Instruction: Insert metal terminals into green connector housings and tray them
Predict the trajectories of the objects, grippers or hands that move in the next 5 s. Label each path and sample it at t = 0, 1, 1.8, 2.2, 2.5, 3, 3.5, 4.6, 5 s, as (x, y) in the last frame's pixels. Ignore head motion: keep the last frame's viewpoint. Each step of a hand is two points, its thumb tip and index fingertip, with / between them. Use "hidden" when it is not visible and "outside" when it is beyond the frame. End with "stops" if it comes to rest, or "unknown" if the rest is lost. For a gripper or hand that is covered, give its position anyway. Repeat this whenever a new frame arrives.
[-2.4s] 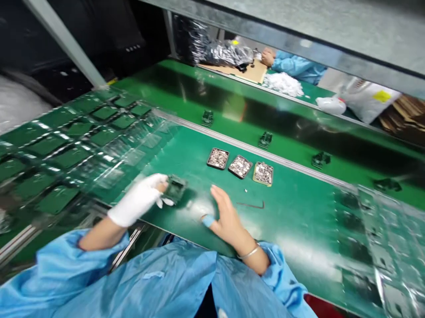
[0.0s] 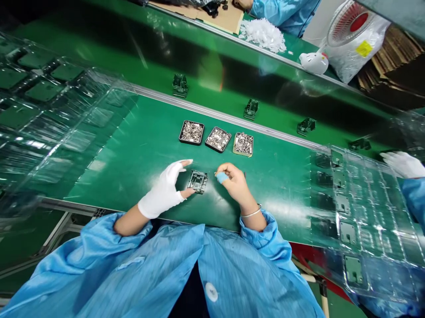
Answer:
small metal terminal: (216, 172) (204, 174) hidden hidden hidden hidden hidden hidden hidden
left hand: (197, 189)/(192, 166) (201, 189)/(203, 174) (200, 179)/(203, 174) (207, 186)/(206, 171) (199, 182)/(197, 164) (182, 173)/(182, 160) (199, 174)/(201, 173) (202, 183)/(203, 170) (200, 181)/(201, 174)
right hand: (215, 175)/(215, 176) (209, 181)/(205, 181) (208, 182)/(204, 181) (212, 179)/(206, 175) (226, 146)/(219, 145) (226, 141)/(220, 138) (199, 177)/(204, 173) (212, 178)/(206, 179) (210, 181)/(203, 178)

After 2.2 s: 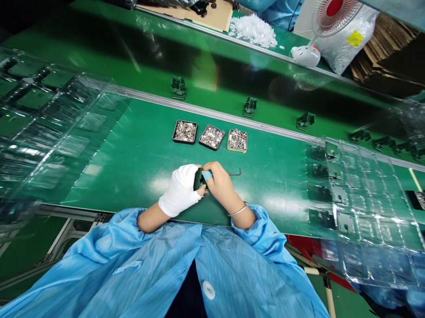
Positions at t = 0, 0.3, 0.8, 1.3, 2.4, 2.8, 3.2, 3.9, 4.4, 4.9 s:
green connector housing: (199, 179) (194, 177) (190, 181) (190, 181) (194, 179) (192, 181) (193, 186) (198, 173) (193, 180) (193, 182)
thin L-shaped hex key: (234, 174) (234, 174) (234, 174) (234, 174) (234, 174) (234, 174) (234, 174) (217, 176) (204, 178) (203, 176)
left hand: (203, 184)/(202, 169) (195, 181)/(192, 163) (177, 172)/(176, 160) (193, 172)/(195, 171) (198, 181)/(198, 168) (195, 180)/(197, 172) (191, 176)/(191, 177) (193, 183)/(193, 165) (189, 189)/(190, 170) (188, 190)/(190, 171)
right hand: (208, 176)/(201, 173) (220, 144)/(214, 143) (220, 139)/(215, 136) (192, 174)/(198, 171) (208, 176)/(201, 177) (206, 178)/(198, 176) (203, 181)/(194, 179) (222, 175)/(216, 174) (215, 181)/(204, 179) (214, 183)/(205, 181)

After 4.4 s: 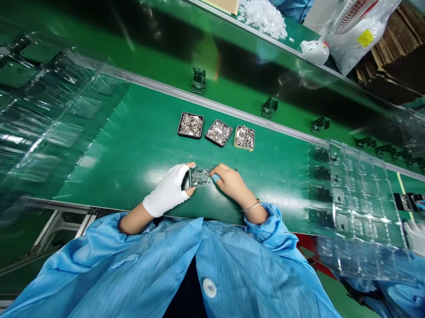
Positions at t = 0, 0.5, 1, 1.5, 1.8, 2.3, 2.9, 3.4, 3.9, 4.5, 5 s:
green connector housing: (199, 178) (198, 179) (199, 178) (200, 170) (197, 176) (203, 178) (206, 178) (204, 178) (203, 178) (203, 178) (201, 169)
thin L-shaped hex key: (211, 176) (210, 176) (211, 176) (235, 167) stops
left hand: (193, 186)/(195, 166) (193, 187)/(195, 167) (193, 187)/(194, 167) (198, 192)/(192, 164) (198, 185)/(198, 164) (203, 188)/(202, 161) (201, 170)/(200, 166) (197, 170)/(199, 164) (199, 172)/(203, 165) (200, 169)/(202, 159) (190, 172)/(187, 156)
right hand: (220, 178)/(209, 176) (219, 180)/(209, 178) (219, 182)/(209, 182) (205, 177)/(207, 177) (223, 164)/(217, 161) (234, 144)/(230, 141) (220, 160)/(216, 160) (210, 170)/(205, 170) (210, 172)/(203, 172) (206, 169)/(204, 165) (203, 182)/(206, 158)

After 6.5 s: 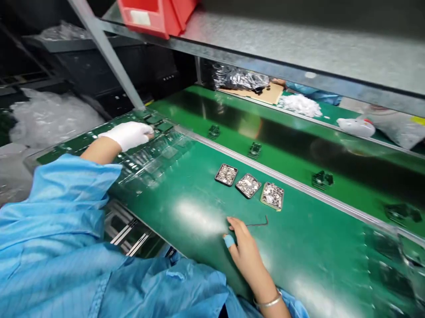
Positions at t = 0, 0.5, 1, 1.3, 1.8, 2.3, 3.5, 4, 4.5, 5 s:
green connector housing: hidden (94, 195) (95, 193) (151, 186) (216, 212) (220, 219) (220, 219) (222, 221) (223, 216) (219, 219)
left hand: (151, 138)/(151, 136) (91, 179)/(85, 180) (98, 186)/(91, 187) (146, 192)/(146, 193) (208, 233)/(209, 234) (223, 177)/(221, 178) (223, 169)/(220, 171) (225, 209)/(225, 208) (223, 236)/(211, 233) (218, 231)/(224, 202)
right hand: (228, 236)/(225, 219) (231, 232)/(226, 226) (232, 229)/(226, 225) (223, 223)/(218, 217) (218, 219)/(219, 203) (235, 214)/(231, 202) (235, 225)/(228, 206) (233, 221)/(228, 212) (218, 234)/(219, 232) (235, 220)/(238, 221)

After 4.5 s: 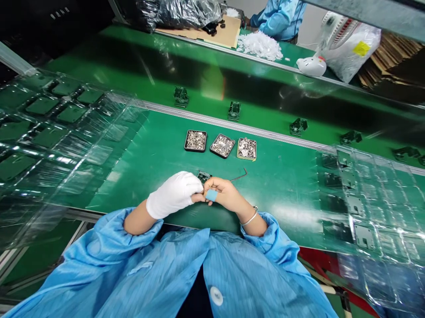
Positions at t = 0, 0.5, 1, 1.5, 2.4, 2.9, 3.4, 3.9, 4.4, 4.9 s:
green connector housing: (203, 178) (201, 183) (201, 185) (204, 187) (210, 185) (205, 191) stops
left hand: (208, 195)/(197, 197) (203, 193)/(202, 167) (207, 190)/(207, 173) (207, 192)/(208, 177) (210, 186)/(209, 173) (203, 183)/(205, 180) (199, 178)/(200, 172) (196, 176)/(198, 174) (195, 175)/(197, 174) (208, 171)/(207, 174)
right hand: (202, 194)/(204, 193) (216, 178)/(219, 179) (213, 183)/(210, 184) (214, 182)/(211, 185) (218, 181)/(212, 179) (214, 187)/(203, 180) (221, 162)/(215, 160) (228, 147)/(223, 147) (228, 144)/(224, 142) (211, 169)/(214, 168)

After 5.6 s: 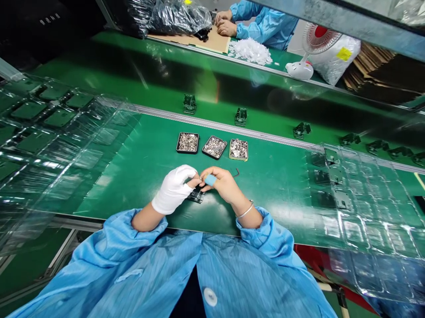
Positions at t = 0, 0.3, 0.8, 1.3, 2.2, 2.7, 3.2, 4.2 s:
green connector housing: (195, 194) (197, 190) (195, 188) (195, 190) (198, 181) (209, 189) (200, 182) (197, 189)
thin L-shaped hex key: (236, 175) (236, 175) (236, 175) (236, 175) (236, 175) (223, 171) (226, 172) (207, 182)
left hand: (201, 177)/(197, 183) (198, 197)/(195, 175) (201, 192)/(198, 178) (197, 188)/(198, 180) (196, 190)/(195, 172) (208, 193)/(209, 182) (196, 187)/(201, 180) (191, 199)/(190, 183)
right hand: (201, 179)/(202, 180) (207, 183)/(206, 184) (207, 186)/(203, 187) (208, 186)/(201, 185) (219, 182)/(213, 181) (229, 174)/(225, 174) (228, 175)/(224, 175) (218, 190)/(208, 188)

